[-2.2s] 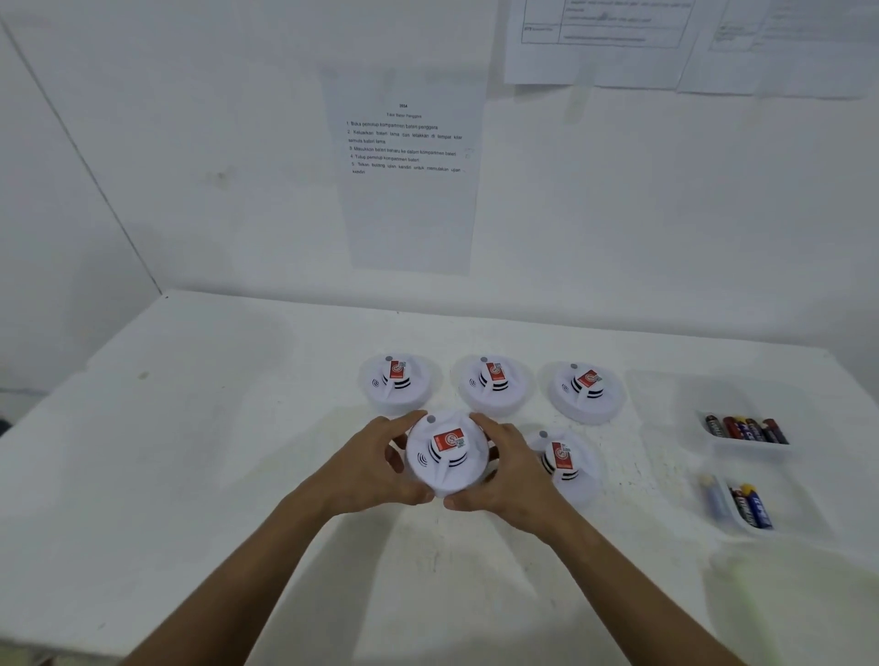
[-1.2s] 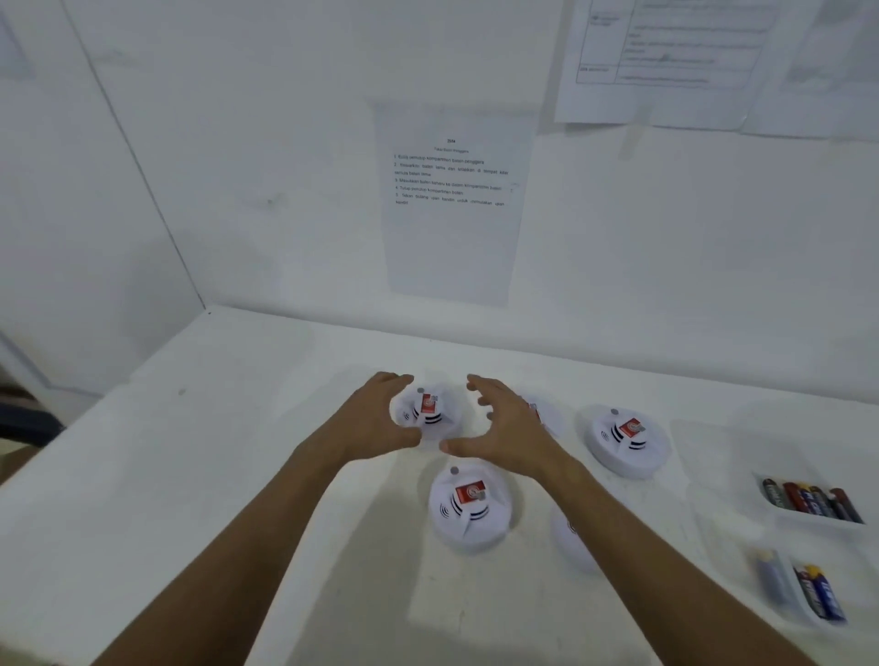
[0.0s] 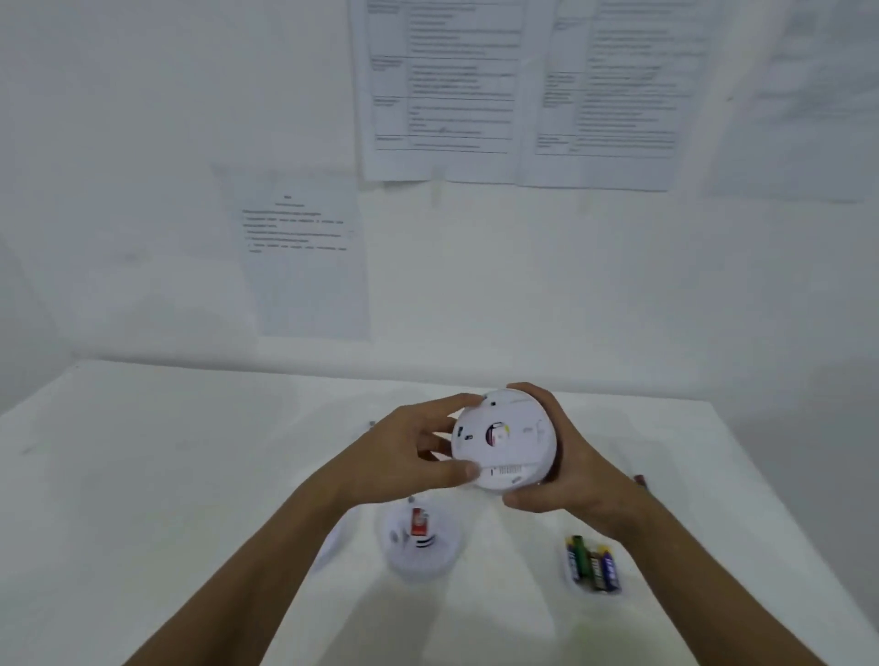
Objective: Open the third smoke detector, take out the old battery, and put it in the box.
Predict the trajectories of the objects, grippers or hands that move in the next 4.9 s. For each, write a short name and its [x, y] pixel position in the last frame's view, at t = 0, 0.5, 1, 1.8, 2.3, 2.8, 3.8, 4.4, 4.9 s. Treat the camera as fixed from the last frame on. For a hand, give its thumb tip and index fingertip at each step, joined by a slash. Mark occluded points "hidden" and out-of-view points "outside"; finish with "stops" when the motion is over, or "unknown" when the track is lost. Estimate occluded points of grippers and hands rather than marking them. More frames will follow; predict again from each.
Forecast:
white round smoke detector: [505, 439] [640, 501] [646, 531] [647, 534] [638, 551] [666, 551] [754, 535] [769, 563] [753, 556]
white plastic cover plate: [501, 435] [649, 500] [658, 534] [531, 586] [560, 623] stops
black and silver battery: hidden hidden hidden [690, 578] [690, 578] [695, 561] [704, 508] [643, 562] hidden
left hand: [476, 470]/[485, 402] [614, 533]/[622, 461] [655, 580]/[619, 494] [530, 635]/[494, 577] [578, 574]/[561, 512] [645, 581]/[640, 515] [650, 504]/[651, 485] [623, 539]/[621, 536] [731, 575]/[738, 529]
right hand: [511, 505]/[502, 404] [638, 579]/[624, 450] [637, 601]/[628, 488] [652, 612]/[633, 493] [650, 638]/[617, 503] [672, 625]/[649, 501] [741, 597]/[744, 498] [759, 630]/[756, 522] [752, 632]/[737, 511]

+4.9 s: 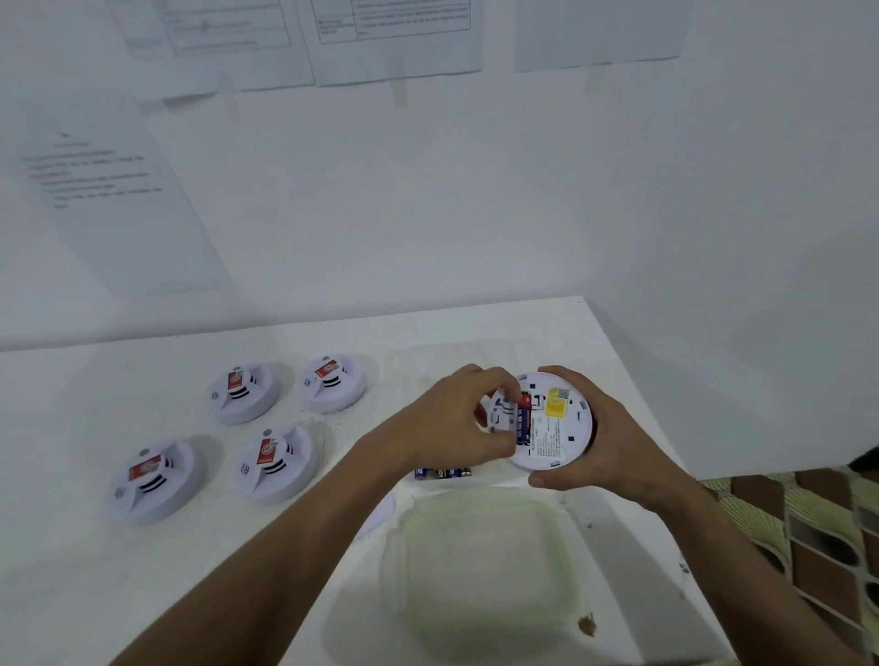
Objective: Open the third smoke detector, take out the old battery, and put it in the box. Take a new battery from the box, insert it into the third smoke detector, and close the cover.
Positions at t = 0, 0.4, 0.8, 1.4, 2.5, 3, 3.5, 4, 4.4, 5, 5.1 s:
white round smoke detector: [543, 420] [536, 422] [535, 414] [562, 424] [555, 417] [526, 407] [537, 406] [538, 398] [555, 401] [539, 398] [527, 399]
blue battery with red tip: [523, 419] [519, 415] [514, 403] [474, 449] stops
black Eveready battery: [451, 388] [451, 388] [451, 388] [451, 388] [447, 390] [495, 360] [525, 398] [524, 378] stops
red battery: [463, 386] [463, 386] [463, 386] [463, 386] [463, 386] hidden hidden hidden [464, 391] [476, 332] [489, 346]
left hand: [514, 440]/[524, 398] [524, 436]/[521, 394] [528, 406]/[508, 389] [481, 437]/[467, 434] [460, 383]/[450, 378] [498, 351]/[496, 337] [518, 454]/[522, 369] [510, 397]/[510, 350] [471, 381]/[460, 362] [475, 326]/[481, 317] [486, 342]/[493, 329]
right hand: [538, 485]/[531, 383] [530, 482]/[525, 381] [529, 473]/[523, 381] [551, 480]/[555, 390] [544, 474]/[550, 382] [512, 465]/[519, 371] [532, 465]/[525, 370] [530, 457]/[529, 364] [545, 457]/[547, 368] [527, 454]/[531, 366] [517, 454]/[520, 365]

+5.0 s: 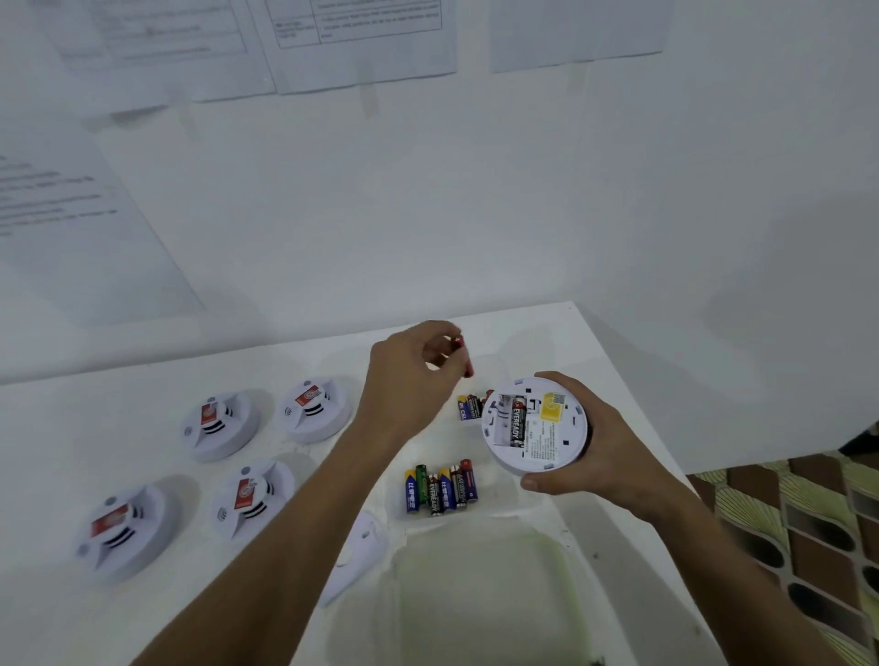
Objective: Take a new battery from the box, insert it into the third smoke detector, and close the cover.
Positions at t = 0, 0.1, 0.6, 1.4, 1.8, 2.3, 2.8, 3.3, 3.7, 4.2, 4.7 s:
white round smoke detector: [534, 426] [522, 429] [484, 443] [415, 483] [435, 484] [369, 504] [205, 516] [109, 520] [68, 548] [58, 545] [45, 537]
white plastic cover plate: [356, 555] [356, 555] [356, 555] [356, 555] [337, 560] [238, 557] [165, 526] [90, 519] [49, 545] hidden hidden
red battery: [464, 357] [478, 376] [446, 442] [376, 490] [402, 489] [402, 489] hidden hidden hidden hidden hidden
left hand: [463, 350]/[469, 341] [475, 371]/[482, 359] [449, 473]/[445, 461] [373, 495]/[343, 440] [350, 586]/[315, 543] [262, 596]/[215, 557] [166, 582]/[165, 497] [66, 578]/[94, 480] [9, 596]/[56, 507] outside outside/[26, 489]
right hand: [525, 489]/[525, 390] [514, 490]/[513, 391] [475, 514]/[469, 405] [423, 560]/[399, 444] [446, 569]/[419, 443] [381, 585]/[354, 463] [209, 598]/[187, 467] [116, 594]/[99, 474] [85, 618]/[62, 497] [83, 611]/[59, 466] [35, 616]/[82, 468]

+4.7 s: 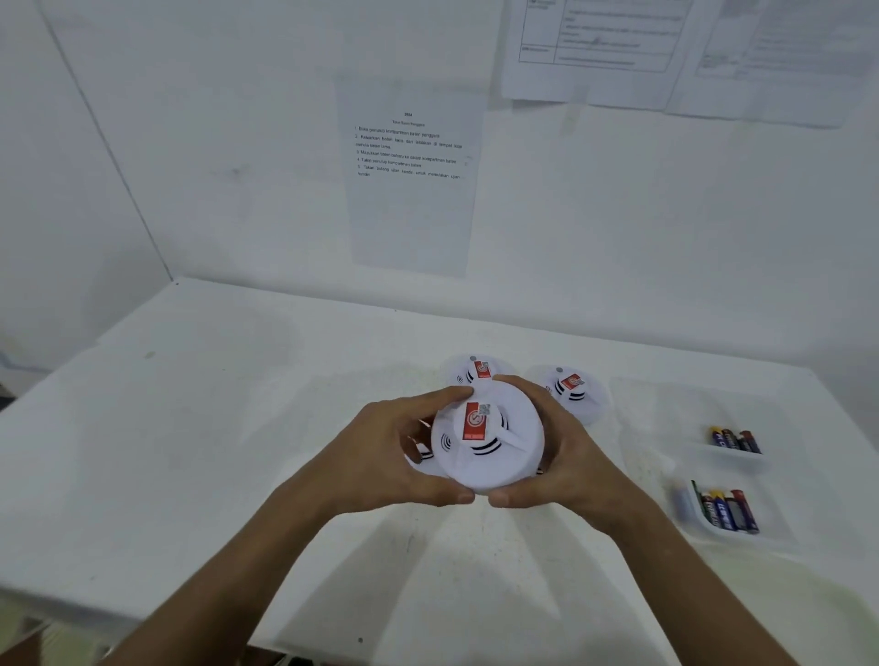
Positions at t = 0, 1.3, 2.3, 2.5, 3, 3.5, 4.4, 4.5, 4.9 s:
white round smoke detector: [488, 435] [475, 410] [462, 379] [463, 378] [452, 369] [427, 345] [394, 363] stops
left hand: [470, 497]/[475, 391] [456, 462]/[473, 373] [448, 425]/[460, 340] [450, 422]/[460, 341] [439, 414]/[447, 333] [418, 387]/[420, 312] [393, 397]/[394, 345] [391, 402]/[392, 359] [389, 401]/[380, 372]
right hand: [485, 497]/[489, 387] [474, 473]/[481, 365] [464, 435]/[471, 346] [464, 434]/[472, 345] [456, 423]/[461, 334] [427, 393]/[434, 313] [399, 404]/[407, 350] [398, 403]/[409, 360] [393, 403]/[406, 369]

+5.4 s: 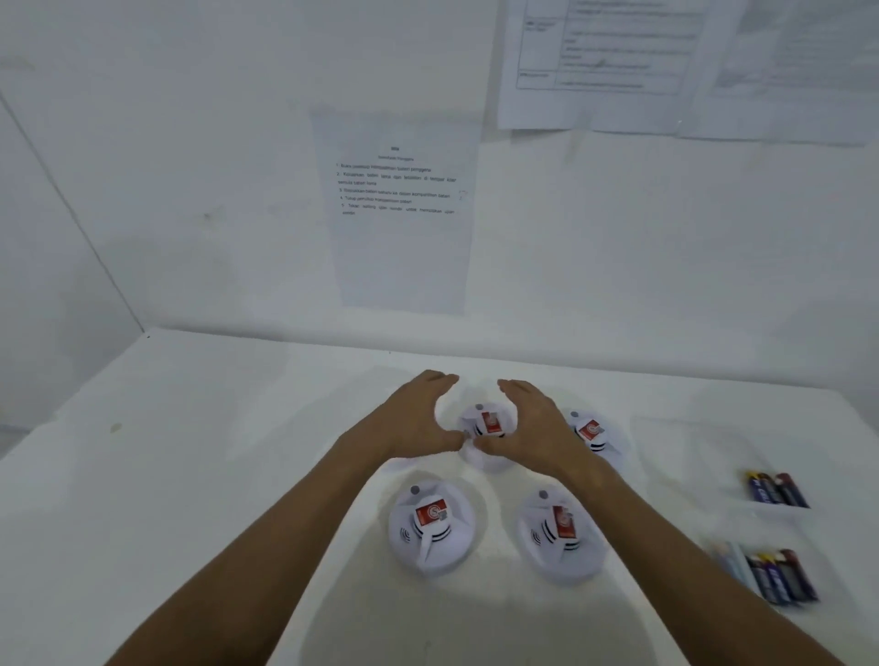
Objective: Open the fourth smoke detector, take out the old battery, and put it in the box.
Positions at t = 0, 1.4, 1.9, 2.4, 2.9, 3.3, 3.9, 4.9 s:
white round smoke detector: [489, 430] [824, 501] outside [855, 543] outside outside [878, 568] outside
white plastic cover plate: hidden [801, 491] [861, 557] [802, 536] [690, 635] [725, 641] stops
left hand: [460, 436]/[461, 386] [782, 536]/[766, 448] [866, 606]/[816, 527] [830, 594]/[728, 512] outside/[643, 639] [837, 592]/[814, 523] [845, 581]/[820, 513] [856, 495]/[846, 486]
right hand: [477, 435]/[495, 385] [800, 578]/[760, 434] [845, 637]/[809, 490] [826, 613]/[804, 487] outside/[819, 511] outside/[807, 505] [872, 651]/[811, 497] outside

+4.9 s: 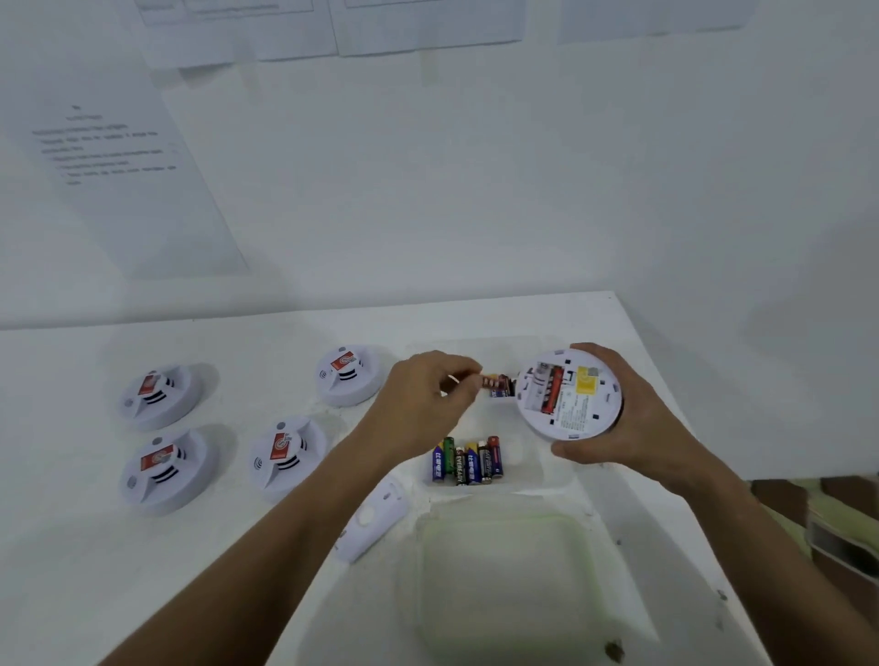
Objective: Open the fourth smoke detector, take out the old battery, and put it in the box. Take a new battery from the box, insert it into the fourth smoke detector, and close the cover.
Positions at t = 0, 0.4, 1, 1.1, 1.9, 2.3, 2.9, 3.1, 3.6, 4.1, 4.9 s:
white round smoke detector: [569, 394] [617, 424] [604, 432] [596, 434] [576, 431] [579, 423] [630, 434] [631, 434] [622, 428] [613, 422] [607, 425]
red battery: [464, 380] [505, 452] [508, 467] [508, 467] [508, 467] [508, 467] [508, 467] [508, 467] [508, 467] [508, 467] hidden
red battery: [552, 389] [552, 389] [552, 389] [552, 389] [560, 420] [556, 411] [523, 456] [522, 465] [525, 455] [525, 455] hidden
blue battery with yellow tip: hidden [498, 385] [498, 385] [498, 385] [498, 385] [498, 385] [498, 385] [498, 385] [498, 385] [494, 381] [593, 418]
left hand: [476, 373]/[484, 368] [506, 423]/[507, 422] [547, 424]/[554, 404] [559, 440]/[574, 408] [563, 437]/[558, 398] [568, 407]/[546, 392] [538, 443]/[523, 432] [532, 444]/[514, 436] [500, 358]/[490, 348] [496, 377]/[490, 370] [591, 482]/[594, 377]
right hand: [559, 458]/[560, 358] [604, 489]/[608, 385] [592, 500]/[592, 391] [583, 501]/[581, 389] [567, 494]/[560, 387] [571, 485]/[562, 384] [617, 499]/[618, 395] [621, 497]/[620, 393] [609, 489]/[613, 386] [601, 483]/[605, 381] [597, 491]/[593, 377]

